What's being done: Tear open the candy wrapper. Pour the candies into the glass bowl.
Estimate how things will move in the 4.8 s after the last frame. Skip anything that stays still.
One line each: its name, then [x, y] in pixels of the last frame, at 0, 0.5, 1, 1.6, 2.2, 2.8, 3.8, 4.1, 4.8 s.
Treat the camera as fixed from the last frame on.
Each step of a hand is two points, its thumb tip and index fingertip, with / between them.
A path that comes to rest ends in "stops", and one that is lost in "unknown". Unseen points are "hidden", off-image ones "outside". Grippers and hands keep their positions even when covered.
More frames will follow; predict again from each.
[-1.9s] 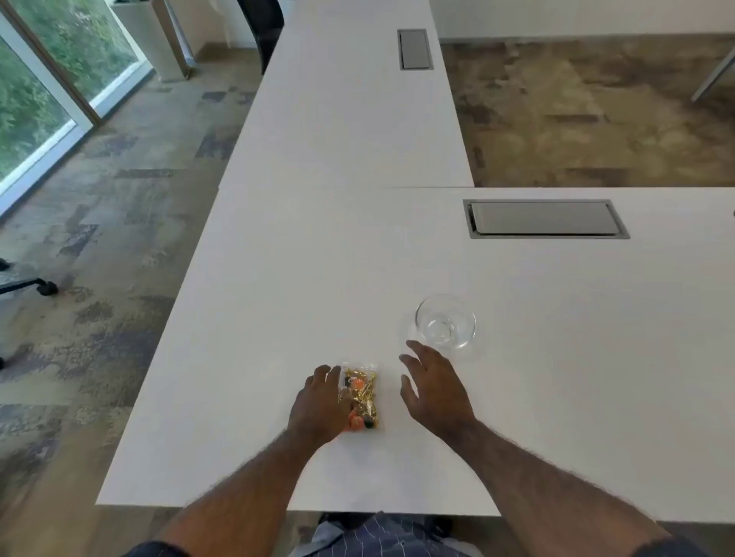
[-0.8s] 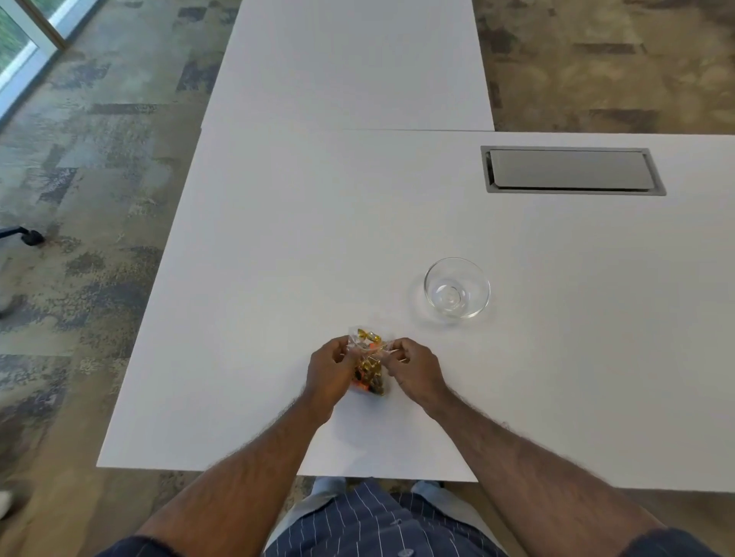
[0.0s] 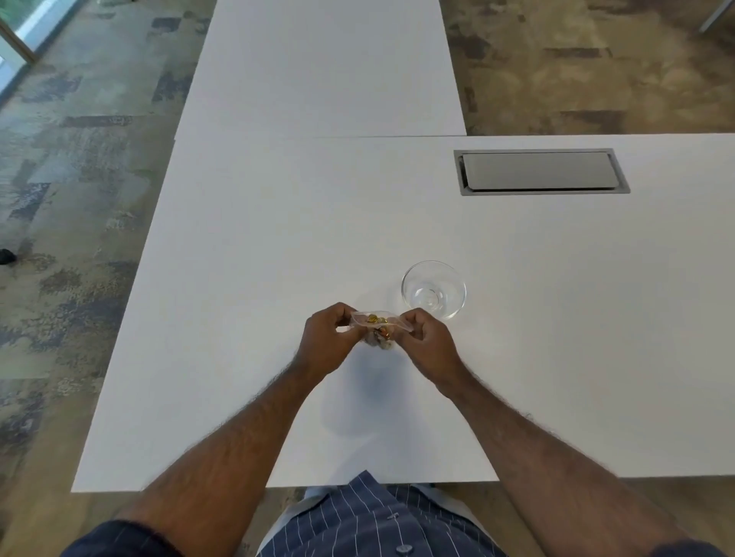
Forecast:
clear plastic candy wrapper: [378, 327] [448, 299] [469, 284] [467, 299] [461, 297] [446, 294] [452, 279] [460, 275] [447, 265]
orange and gold wrapped candies: [379, 332] [445, 304] [466, 294] [464, 307] [457, 301] [439, 296] [428, 299] stops
left hand: [366, 327]/[362, 324] [433, 293]/[421, 296] [446, 285]/[437, 286] [417, 304]/[415, 275] [412, 307]/[400, 275] [413, 307]/[398, 276] [415, 307]/[399, 277] [415, 308]/[400, 278] [402, 264]/[420, 276]
right hand: [388, 328]/[396, 328] [460, 320]/[439, 313] [480, 307]/[468, 301] [485, 317]/[482, 313] [488, 301]/[482, 301] [457, 286]/[448, 285] [474, 255]/[461, 258] [481, 253]/[470, 258] [474, 293]/[473, 286]

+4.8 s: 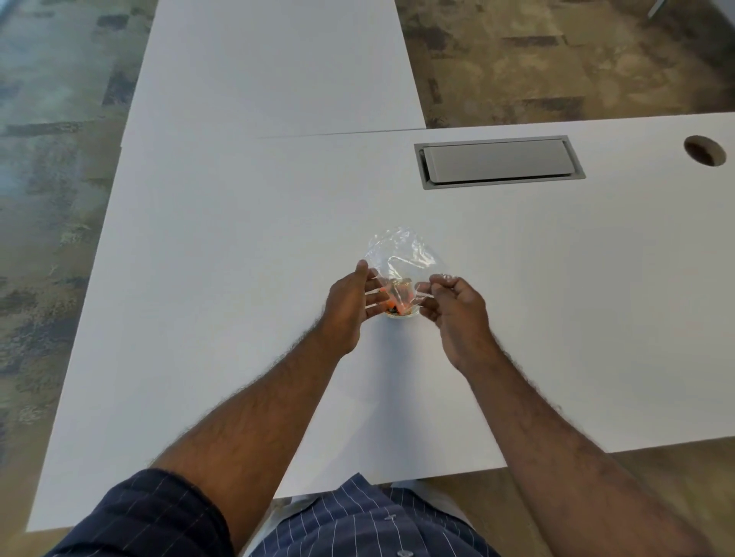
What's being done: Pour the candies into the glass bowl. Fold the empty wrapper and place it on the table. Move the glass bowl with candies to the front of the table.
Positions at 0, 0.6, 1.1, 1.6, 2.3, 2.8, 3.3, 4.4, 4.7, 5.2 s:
clear plastic candy wrapper: [401, 264] [340, 302] [303, 369] [295, 375] [318, 364] [318, 364] [318, 364] hidden hidden hidden
orange and gold wrapped candies: [396, 299] [396, 299] [396, 299] [396, 299] [396, 299] [396, 299] [396, 294] [484, 249] [521, 235] [536, 228]
small glass bowl: [397, 288] [397, 288] [397, 288] [397, 288] [397, 288] [397, 288] [398, 290] [483, 241] [520, 228] [536, 222]
left hand: [362, 264]/[382, 275] [316, 303]/[321, 302] [291, 370]/[291, 362] [304, 391]/[284, 358] [316, 387]/[293, 349] [349, 272]/[350, 269] [364, 273]/[380, 270] [458, 222]/[474, 220] [496, 208]/[511, 209] [513, 203]/[526, 204]
right hand: [435, 288]/[432, 282] [368, 321]/[375, 321] [327, 381]/[341, 370] [321, 401]/[324, 354] [329, 385]/[336, 339] [422, 267]/[427, 257] [431, 270]/[419, 268] [509, 228]/[500, 220] [547, 211]/[532, 210] [563, 206]/[551, 202]

